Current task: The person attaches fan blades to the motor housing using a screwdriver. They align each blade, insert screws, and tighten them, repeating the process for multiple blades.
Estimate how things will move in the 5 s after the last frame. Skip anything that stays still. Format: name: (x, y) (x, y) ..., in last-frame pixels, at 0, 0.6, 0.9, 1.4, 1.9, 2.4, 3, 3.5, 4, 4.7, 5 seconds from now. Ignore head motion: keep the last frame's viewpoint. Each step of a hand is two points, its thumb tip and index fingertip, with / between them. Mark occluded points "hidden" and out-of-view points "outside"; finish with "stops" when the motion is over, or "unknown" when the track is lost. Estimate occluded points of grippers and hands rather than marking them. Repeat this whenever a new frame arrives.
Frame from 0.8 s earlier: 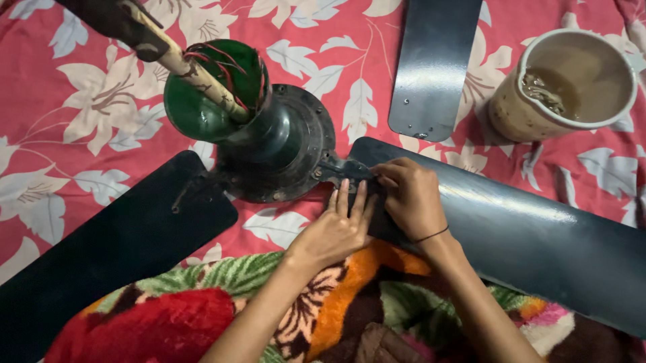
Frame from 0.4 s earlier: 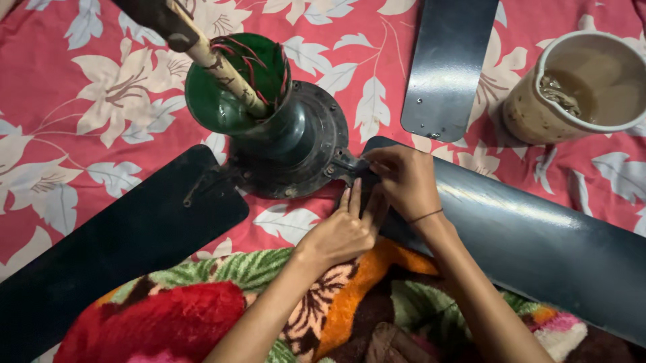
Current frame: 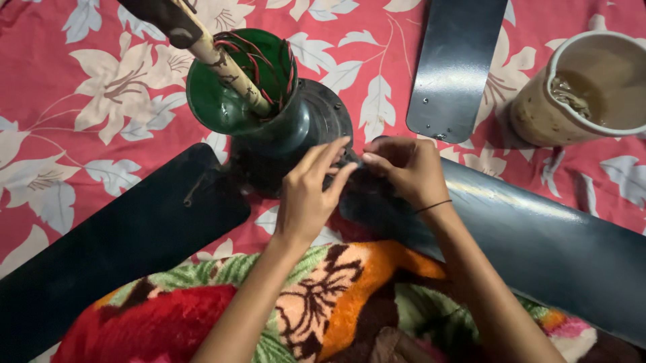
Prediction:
left hand: (349, 168)/(350, 146) (342, 157)/(342, 145) (326, 155)/(323, 145) (329, 153)/(328, 142) (331, 158)/(335, 145) (338, 161)/(339, 148) (337, 157)/(341, 138) (347, 155)/(335, 128) (336, 157)/(336, 143) (422, 140)/(419, 133) (503, 162)/(495, 159)
right hand: (366, 158)/(371, 153) (379, 189)/(386, 142) (375, 190)/(388, 144) (371, 195)/(386, 149) (370, 192)/(378, 144) (370, 194)/(381, 149) (369, 195)/(378, 150) (368, 193)/(378, 148) (369, 194)/(379, 150) (438, 183)/(456, 150) (583, 208)/(580, 207)

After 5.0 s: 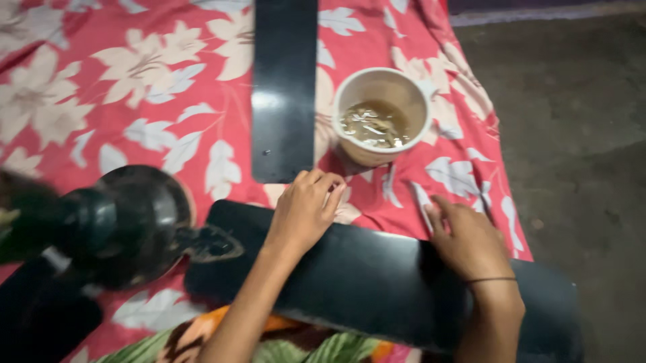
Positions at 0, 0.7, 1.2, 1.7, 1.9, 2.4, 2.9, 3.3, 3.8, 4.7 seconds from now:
yellow-handled screwdriver: hidden (346, 256) (349, 249) (267, 181) (171, 209) (119, 232) (135, 235) (134, 235) (129, 235) (136, 230)
left hand: (341, 189)/(338, 187) (335, 262)/(358, 221) (334, 250)/(342, 232) (280, 193)/(272, 181) (190, 210)/(175, 199) (143, 230)/(107, 217) (159, 233)/(125, 223) (157, 233)/(123, 223) (154, 234)/(120, 223) (156, 221)/(116, 216)
right hand: (423, 211)/(430, 208) (406, 289)/(416, 289) (416, 241)/(425, 235) (344, 242)/(353, 216) (280, 246)/(288, 221) (228, 230)/(240, 193) (242, 220)/(245, 197) stops

